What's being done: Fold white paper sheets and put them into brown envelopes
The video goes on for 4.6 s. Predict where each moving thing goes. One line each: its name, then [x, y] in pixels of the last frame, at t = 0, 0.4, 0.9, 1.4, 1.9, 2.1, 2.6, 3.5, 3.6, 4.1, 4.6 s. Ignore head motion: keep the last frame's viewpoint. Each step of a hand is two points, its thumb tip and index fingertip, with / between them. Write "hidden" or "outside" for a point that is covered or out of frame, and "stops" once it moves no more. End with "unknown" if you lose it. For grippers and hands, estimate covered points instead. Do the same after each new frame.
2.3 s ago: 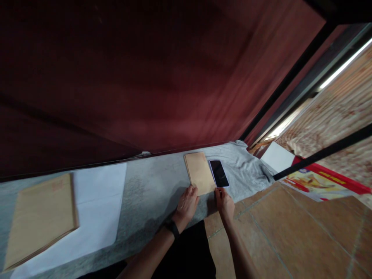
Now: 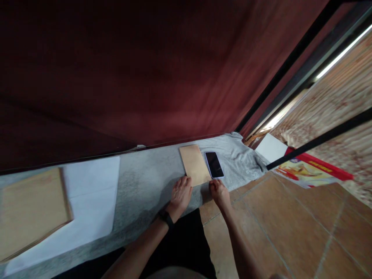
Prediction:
white paper sheet: [81, 204] [81, 204] [81, 204] [82, 206] [77, 205] [77, 204] [76, 206] [93, 206] [112, 202] [146, 195] [151, 194]
left hand: [190, 188]/[192, 182] [190, 188]/[192, 181] [132, 207]/[123, 194] [113, 221]/[100, 215] [91, 227]/[97, 228] [93, 224]/[97, 222] [83, 218]/[82, 228] [121, 211]/[127, 206] [134, 209]/[141, 204] [154, 217]/[155, 207] [128, 200]/[123, 192]
right hand: [213, 185]/[210, 184] [213, 185]/[209, 185] [184, 199]/[180, 198] [168, 201]/[165, 199] stops

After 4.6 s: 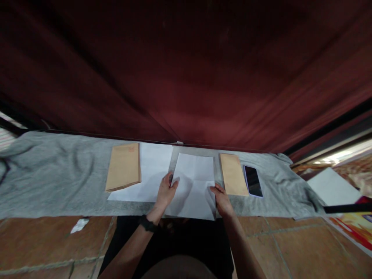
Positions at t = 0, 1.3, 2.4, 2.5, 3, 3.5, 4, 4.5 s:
left hand: [177, 181]/[173, 174] [172, 179]/[184, 173] [205, 192]/[209, 184] [209, 192]/[212, 184] [190, 184]/[188, 171] [197, 213]/[201, 196] [196, 210]/[201, 196] [192, 207]/[201, 194]
right hand: [210, 189]/[208, 186] [216, 193]/[212, 181] [210, 214]/[205, 193] [212, 213]/[206, 194] [212, 211]/[206, 193] [216, 212]/[207, 195] [205, 194]/[199, 183] [182, 169]/[179, 162]

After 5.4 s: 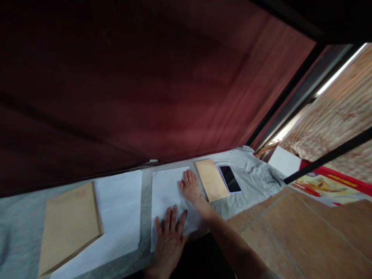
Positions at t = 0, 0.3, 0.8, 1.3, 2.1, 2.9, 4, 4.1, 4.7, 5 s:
white paper sheet: [175, 203] [176, 200] [175, 200] [175, 200] [177, 210] [177, 206] [174, 197] stops
left hand: [180, 231]/[186, 212] [185, 233]/[186, 214] [177, 242]/[178, 221] [172, 243]/[173, 224] [147, 255]/[163, 240] [156, 228]/[156, 232] [154, 207]/[152, 210] [154, 205]/[152, 207] [154, 199]/[151, 201] [154, 198]/[151, 201]
right hand: [181, 182]/[185, 173] [185, 209]/[181, 198] [190, 237]/[184, 218] [198, 236]/[192, 218] [208, 228]/[197, 225] [200, 210]/[199, 213] [193, 193]/[196, 194] [193, 191]/[196, 192] [192, 186]/[195, 186] [185, 189]/[186, 180]

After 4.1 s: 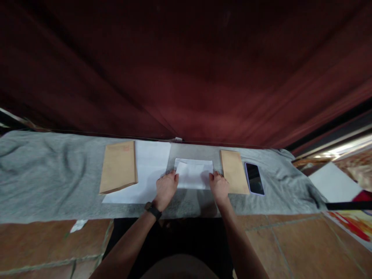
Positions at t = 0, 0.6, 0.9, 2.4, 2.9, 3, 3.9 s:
left hand: [176, 175]/[174, 176] [177, 170]/[174, 171] [177, 170]/[174, 171] [189, 175]/[189, 165] [188, 175]/[181, 164] [188, 175]/[182, 165] [186, 174]/[186, 163]
right hand: [212, 175]/[214, 178] [212, 171]/[215, 172] [206, 171]/[208, 164] [194, 171]/[195, 163] [200, 175]/[206, 165] [200, 175]/[205, 165] [190, 173]/[190, 165]

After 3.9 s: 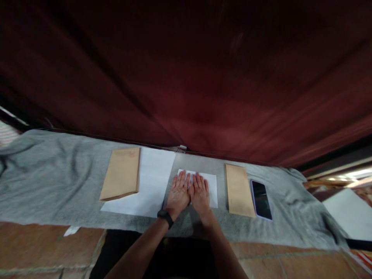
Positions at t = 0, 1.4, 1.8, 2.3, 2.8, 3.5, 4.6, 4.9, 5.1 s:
white paper sheet: [196, 188] [197, 187] [198, 189] [199, 191] stops
left hand: [188, 187]/[190, 175] [192, 197]/[193, 185] [189, 194]/[189, 183] [182, 192]/[184, 181] [199, 224]/[201, 207] [192, 219]/[197, 208] [191, 219]/[197, 207] [191, 218]/[197, 207] [189, 217]/[196, 208]
right hand: [193, 187]/[194, 177] [205, 176]/[205, 172] [208, 178]/[206, 177] [212, 199]/[210, 199] [211, 205]/[209, 205] [191, 200]/[185, 192] [205, 188]/[206, 177] [205, 211]/[203, 197] [205, 224]/[203, 206]

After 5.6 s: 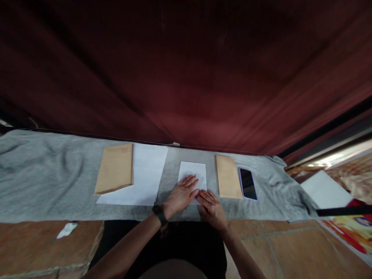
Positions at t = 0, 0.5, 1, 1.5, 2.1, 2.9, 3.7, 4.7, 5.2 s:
white paper sheet: [192, 182] [192, 182] [193, 182] [189, 189] [188, 187] [189, 180] [189, 181] [182, 175] [186, 179]
left hand: [196, 192]/[200, 183] [193, 176]/[195, 167] [183, 208]/[187, 193] [173, 207]/[179, 205] [175, 201]/[177, 200] [176, 182]/[175, 185] [175, 184]/[175, 187] [185, 184]/[182, 186] [190, 197]/[193, 197]
right hand: [201, 207]/[194, 196] [200, 207]/[194, 197] [200, 206]/[194, 197] [200, 214]/[194, 204] [202, 201]/[198, 199] [201, 185]/[201, 189] [202, 186]/[202, 191] [194, 167]/[192, 161] [190, 189]/[187, 178]

